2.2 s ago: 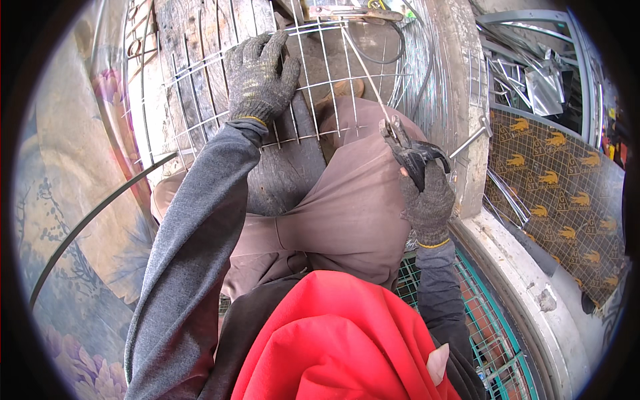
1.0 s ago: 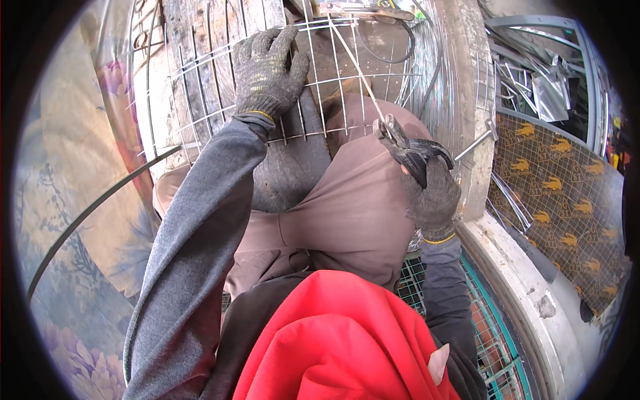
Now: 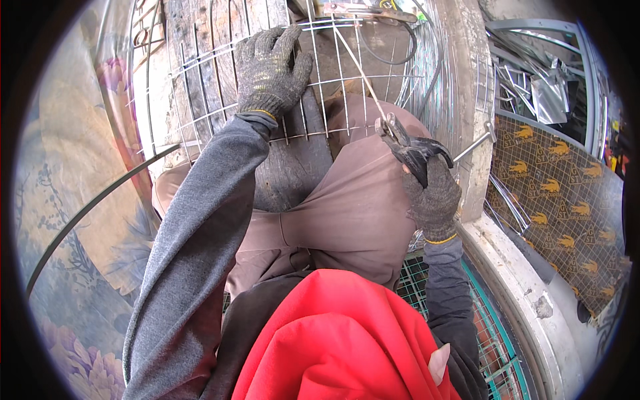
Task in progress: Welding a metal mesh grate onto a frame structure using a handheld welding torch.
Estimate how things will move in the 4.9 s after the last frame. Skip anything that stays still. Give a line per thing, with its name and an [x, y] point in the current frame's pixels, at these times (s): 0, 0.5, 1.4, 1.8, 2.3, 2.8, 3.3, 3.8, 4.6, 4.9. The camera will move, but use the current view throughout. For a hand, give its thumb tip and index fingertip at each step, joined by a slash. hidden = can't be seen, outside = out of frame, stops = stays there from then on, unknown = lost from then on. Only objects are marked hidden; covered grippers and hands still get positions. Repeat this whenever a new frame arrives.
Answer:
welding electrode holder with rod: [409, 150] [410, 151] [412, 146] [400, 144] [402, 144] [403, 145] [402, 144] [372, 139] [412, 144] [414, 143]
wire mesh grate: [281, 72] [282, 73] [281, 71] [280, 73] [279, 75] [280, 75] [280, 74] [239, 82] [280, 75] [279, 75]
left hand: [308, 56]/[301, 26] [304, 57]/[293, 28] [305, 57]/[299, 27] [305, 56]/[299, 28] [307, 55]/[300, 27] [309, 55]/[291, 19] [309, 56]/[289, 20] [258, 79]/[247, 53] [308, 55]/[289, 21] [297, 48]/[277, 23]
right hand: [402, 172]/[423, 150] [403, 173]/[421, 155] [405, 167]/[428, 145] [398, 167]/[417, 144] [399, 164]/[419, 145] [399, 166]/[420, 145] [399, 165]/[421, 145] [371, 162]/[391, 133] [400, 162]/[423, 141] [404, 162]/[428, 143]

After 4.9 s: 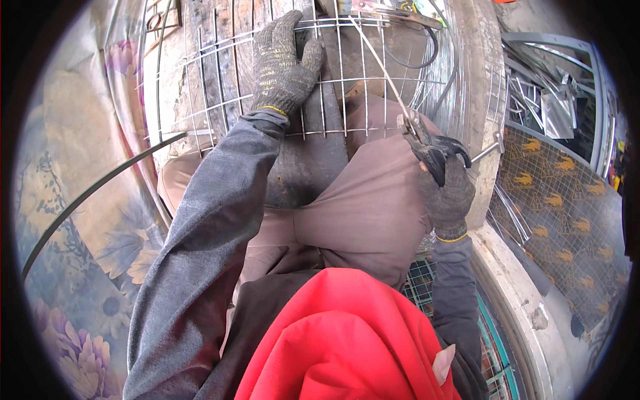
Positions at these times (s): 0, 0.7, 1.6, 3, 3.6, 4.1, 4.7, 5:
welding electrode holder with rod: [429, 149] [436, 154] [424, 156] [408, 149] [409, 149] [415, 148] [411, 149] [410, 148]
wire mesh grate: [299, 69] [277, 79] stops
left hand: [320, 44]/[301, 16] [284, 59]/[264, 39] stops
right hand: [418, 167]/[442, 150] [422, 170]/[441, 156] [412, 167]/[430, 146] [411, 166]/[423, 150] [410, 170]/[426, 148] [411, 165]/[426, 143] stops

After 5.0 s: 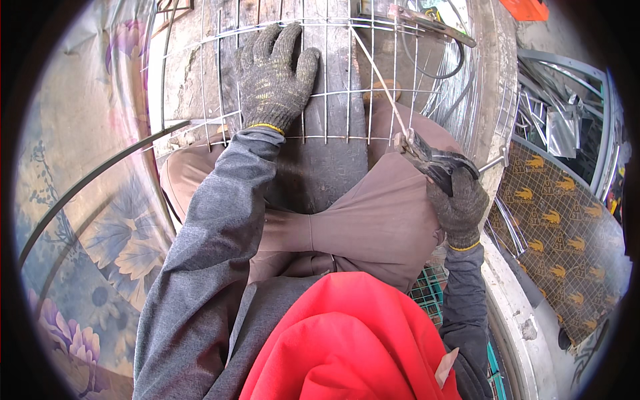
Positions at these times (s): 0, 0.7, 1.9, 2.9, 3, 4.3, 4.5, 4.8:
welding electrode holder with rod: [431, 161] [438, 161] [419, 156] [423, 155] [423, 155] [418, 153] [424, 153] [427, 152]
left hand: [313, 55]/[295, 27] [316, 54]/[291, 26] [316, 53]/[290, 23] [312, 52]/[274, 21] stops
right hand: [427, 180]/[446, 157] [431, 177]/[449, 159] [427, 172]/[439, 154] [422, 175]/[441, 146] [422, 175]/[440, 146] [418, 178]/[436, 149] [421, 174]/[440, 144] [429, 169]/[442, 152]

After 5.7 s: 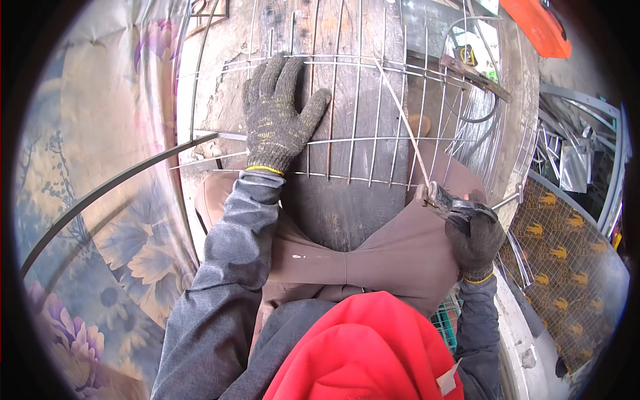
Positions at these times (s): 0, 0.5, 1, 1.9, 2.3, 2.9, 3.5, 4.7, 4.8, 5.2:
welding electrode holder with rod: [452, 206] [458, 214] [461, 225] [444, 207] [434, 192] [433, 192] [434, 190] [442, 191] [439, 189] [425, 182]
left hand: [326, 95]/[298, 60] [323, 95]/[300, 60] [322, 96]/[294, 63] [322, 93]/[296, 58] [318, 86]/[291, 56] stops
right hand: [445, 220]/[466, 194] [448, 226]/[468, 201] [448, 232]/[469, 209] [443, 226]/[460, 193] [441, 212]/[456, 188] [440, 213]/[454, 192] [440, 213]/[454, 192] [441, 212]/[460, 185] [441, 210]/[458, 184] [436, 204]/[447, 180]

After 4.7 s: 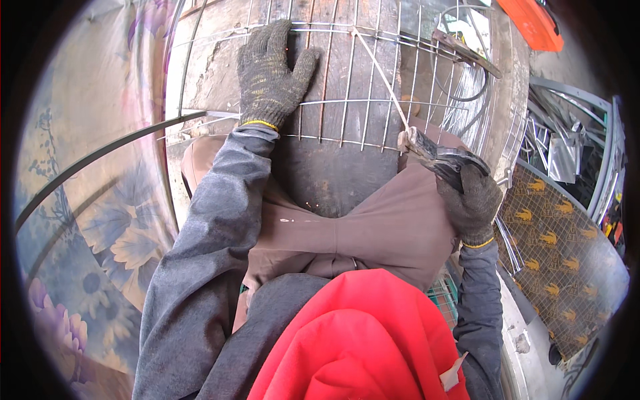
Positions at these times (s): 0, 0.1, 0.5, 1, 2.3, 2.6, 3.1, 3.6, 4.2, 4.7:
welding electrode holder with rod: [437, 157] [434, 155] [420, 149] [418, 148] [426, 146] [428, 145] [479, 162] [477, 162] [480, 153] [472, 146]
wire mesh grate: [326, 78] [325, 79] [324, 79] [325, 79] [327, 78] [326, 78] [318, 77] [314, 72] stops
thin straight metal wire: [324, 101] [324, 101] [324, 101] [324, 101] [324, 101] [324, 101] [324, 101] [324, 101] [316, 102] [309, 98]
left hand: [316, 53]/[288, 24] [316, 53]/[288, 22] [317, 52]/[288, 24] [318, 54]/[288, 23] [319, 52]/[288, 22] [318, 52]/[286, 21] [223, 48]/[233, 52] [274, 62]/[265, 59] [328, 109]/[336, 92] [276, 60]/[273, 52]
right hand: [437, 179]/[455, 151] [436, 177]/[453, 150] [431, 172]/[442, 147] [429, 170]/[439, 145] [434, 167]/[445, 141] [434, 167]/[447, 143] [466, 175]/[494, 152] [462, 175]/[480, 156] [456, 167]/[491, 150] [451, 164]/[481, 144]

